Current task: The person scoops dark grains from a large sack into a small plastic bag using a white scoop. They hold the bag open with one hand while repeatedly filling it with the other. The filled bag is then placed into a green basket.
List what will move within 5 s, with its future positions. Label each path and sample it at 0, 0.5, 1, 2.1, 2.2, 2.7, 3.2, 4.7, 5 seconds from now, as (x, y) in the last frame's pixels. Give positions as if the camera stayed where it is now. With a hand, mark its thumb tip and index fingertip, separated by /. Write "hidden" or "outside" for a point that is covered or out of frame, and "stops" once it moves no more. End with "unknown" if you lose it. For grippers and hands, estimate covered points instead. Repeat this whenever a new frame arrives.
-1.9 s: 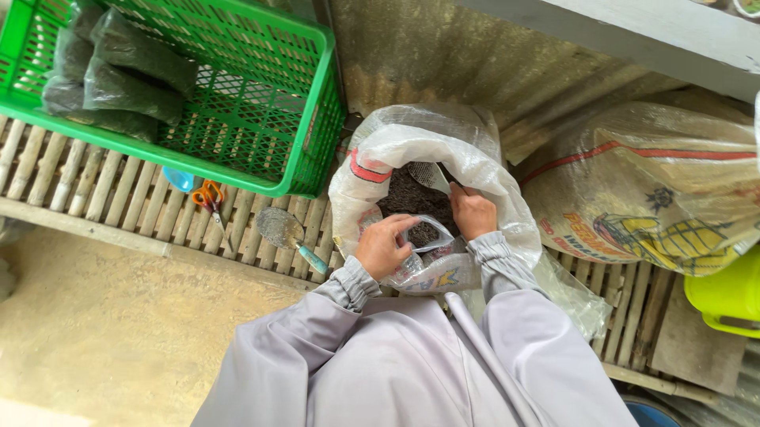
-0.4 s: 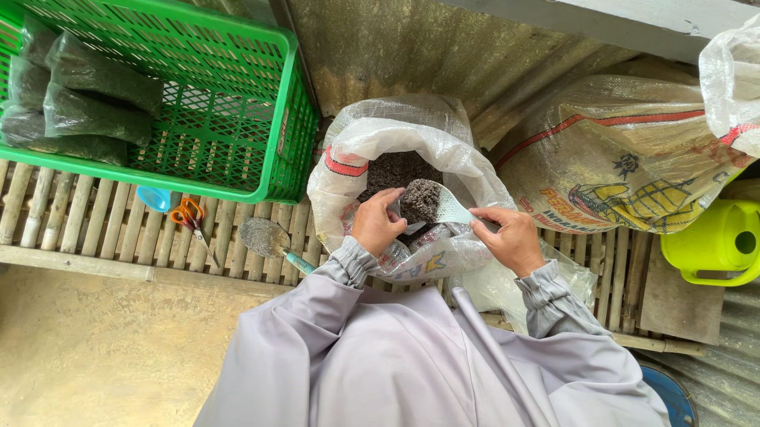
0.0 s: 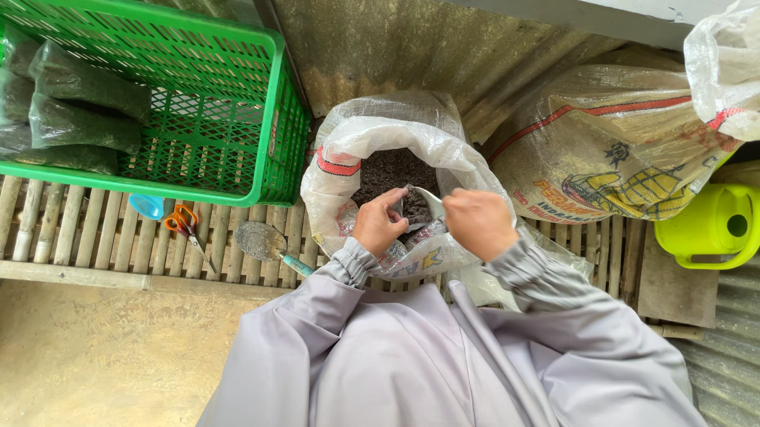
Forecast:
white plastic scoop: (431, 203) (415, 204) (422, 204) (406, 169) (401, 170) (415, 185) (433, 193) (438, 204) (440, 207)
left hand: (404, 222)/(406, 190) (403, 219)/(406, 188) (403, 220)/(405, 190) (393, 222)/(395, 198) (393, 221)/(395, 198) (393, 221)/(400, 206) (392, 223)/(398, 203) stops
right hand: (451, 208)/(454, 212) (441, 212)/(444, 212) (453, 217)/(453, 217) (422, 179)/(420, 171) (413, 178)/(411, 170) (434, 199)/(433, 191) (454, 213)/(453, 202) (459, 224)/(463, 227) (467, 218)/(469, 220)

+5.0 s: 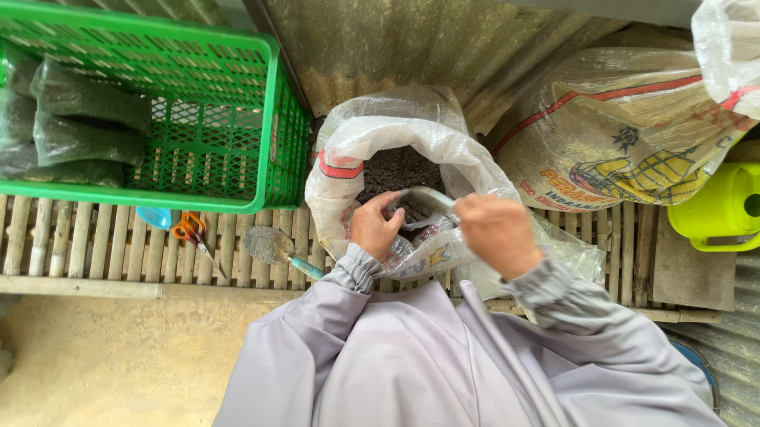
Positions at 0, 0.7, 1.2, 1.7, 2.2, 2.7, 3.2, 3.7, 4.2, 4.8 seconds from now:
white plastic scoop: (437, 202) (394, 180) (400, 178) (438, 192) (437, 200) (436, 203) (414, 186) (416, 184) (419, 183) (444, 185)
small clear plastic bag: (419, 210) (404, 214) (404, 214) (410, 214) (408, 216) (409, 210) (409, 218) stops
left hand: (402, 212)/(399, 196) (383, 218)/(387, 205) (386, 215)/(390, 202) (394, 219)/(395, 195) (392, 215)/(388, 188) (394, 212)/(389, 187) (394, 214)/(396, 203) (397, 216)/(403, 202) (389, 212)/(389, 201) (391, 219)/(396, 216)
right hand: (466, 211)/(468, 213) (413, 189)/(412, 181) (421, 188)/(419, 181) (465, 208)/(460, 198) (462, 216)/(460, 205) (466, 227)/(465, 216) (424, 210)/(428, 209) (424, 208)/(435, 214) (426, 209)/(433, 214) (469, 200)/(465, 189)

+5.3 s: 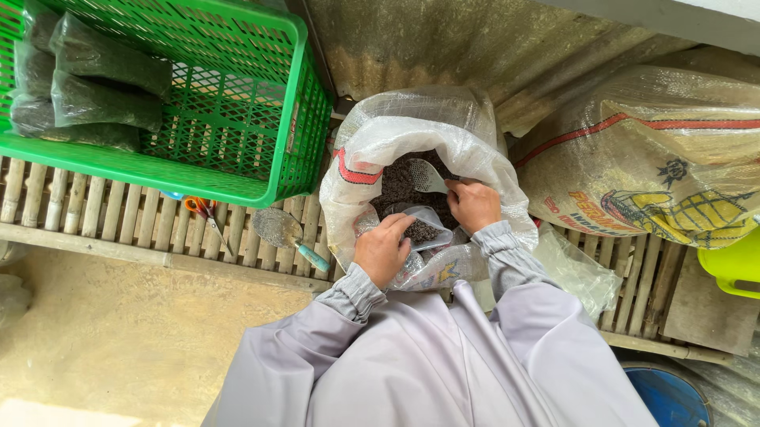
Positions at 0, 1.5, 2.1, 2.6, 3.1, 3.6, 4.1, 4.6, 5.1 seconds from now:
white plastic scoop: (431, 180) (463, 219) (462, 226) (430, 164) (409, 176) (447, 200) (457, 220) (454, 219) (467, 213)
left hand: (407, 240)/(411, 219) (414, 228)/(417, 199) (414, 230)/(421, 200) (400, 242)/(409, 213) (399, 238)/(408, 208) (404, 236)/(411, 215) (407, 230)/(412, 198) stops
right hand: (450, 192)/(447, 182) (491, 241)/(489, 226) (492, 256)/(485, 241) (444, 182)/(440, 170) (427, 187)/(427, 177) (473, 223)/(469, 210) (484, 242)/(483, 227) (482, 254)/(476, 239) (490, 245)/(494, 227)

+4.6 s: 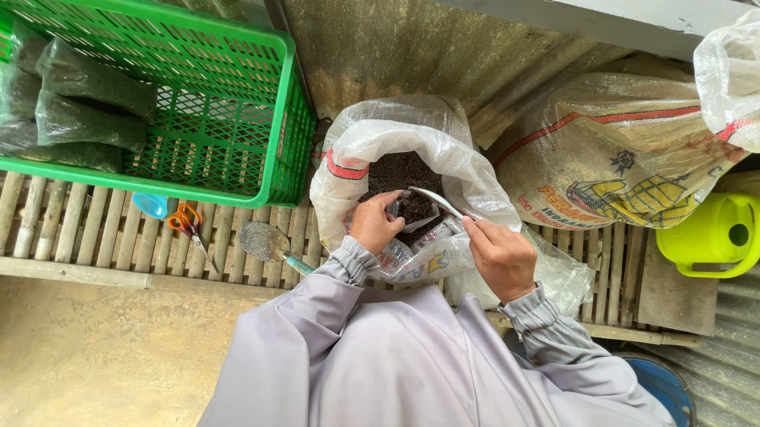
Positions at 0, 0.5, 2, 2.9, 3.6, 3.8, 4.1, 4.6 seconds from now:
white plastic scoop: (443, 203) (454, 201) (427, 181) (426, 177) (456, 157) (458, 149) (447, 149) (436, 150)
small clear plastic bag: (417, 211) (408, 214) (406, 222) (405, 216) (416, 202) (418, 198) (414, 196) (409, 193)
left hand: (400, 220)/(400, 192) (394, 222)/(398, 194) (394, 216)/(390, 215) (402, 206)/(389, 210) (398, 196)/(396, 194) (401, 192)/(399, 191) (392, 188)/(394, 185) (394, 193)/(389, 180)
right hand: (470, 234)/(465, 219) (477, 228)/(480, 212) (421, 209)/(417, 211) (424, 207)/(423, 205) (440, 196)/(443, 197) (445, 191)/(448, 193) (444, 197)/(446, 193) (433, 191)/(434, 194)

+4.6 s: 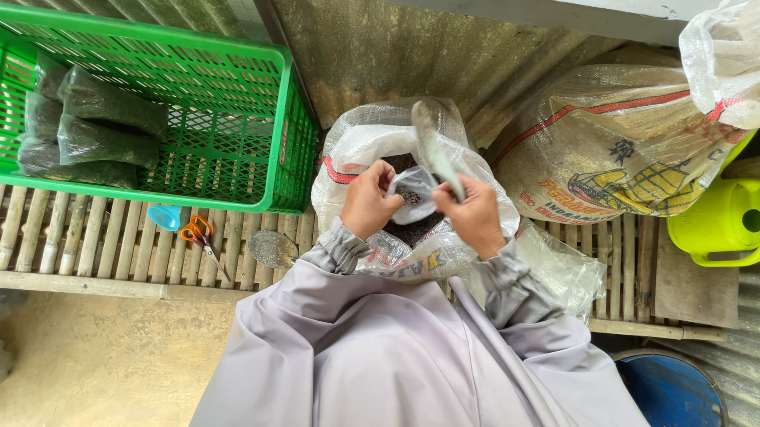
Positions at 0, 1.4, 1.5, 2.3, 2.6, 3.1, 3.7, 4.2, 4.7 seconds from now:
white plastic scoop: (436, 152) (467, 196) (462, 213) hidden hidden (406, 190) (404, 198) (447, 202) (487, 203)
small clear plastic bag: (412, 196) (418, 195) (426, 198) (436, 229) (434, 235) (436, 234) (440, 243) (429, 246) (438, 215)
left hand: (397, 196)/(391, 184) (399, 191)/(401, 185) (407, 193)/(410, 188) (423, 211)/(430, 209) (417, 216)/(422, 216) (414, 218)/(418, 214) (419, 229)/(422, 226) (409, 237)/(412, 234) (414, 203)/(417, 202)
right hand: (435, 192)/(436, 196) (491, 221)/(478, 222) (486, 238)/(484, 231) (436, 210)/(431, 200) (420, 210)/(416, 203) (430, 198)/(428, 193) (420, 205)/(420, 199) (470, 216)/(468, 210) (517, 219)/(513, 210)

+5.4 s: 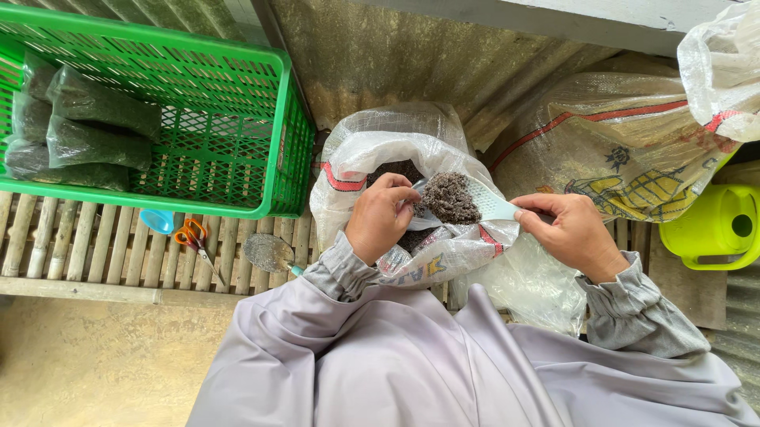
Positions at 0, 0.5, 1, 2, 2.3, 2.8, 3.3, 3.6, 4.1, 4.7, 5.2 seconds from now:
white plastic scoop: (477, 203) (473, 207) (469, 198) (416, 193) (445, 186) (483, 206) (436, 222) (429, 231) (450, 220) (505, 198) (468, 181)
small clear plastic bag: (423, 211) (421, 214) (424, 209) (421, 186) (416, 194) (406, 191) (400, 193) (403, 194) (403, 193) (411, 191) (412, 195)
left hand: (409, 208)/(418, 198) (416, 219)/(424, 181) (419, 215)/(426, 176) (415, 205)/(422, 171) (403, 192)/(412, 160) (385, 191)/(392, 162) (380, 199)/(387, 167) (384, 199)/(391, 166) (386, 199)/(390, 165) (396, 204)/(404, 171) (406, 208)/(414, 168)
right hand: (519, 215)/(515, 205) (513, 216)/(510, 206) (502, 202)/(501, 194) (441, 206)/(447, 210) (478, 194)/(489, 200) (514, 219)/(517, 212) (459, 218)/(459, 217) (448, 231)/(446, 226) (473, 216)/(471, 211) (544, 199)/(536, 193) (508, 177)/(502, 170)

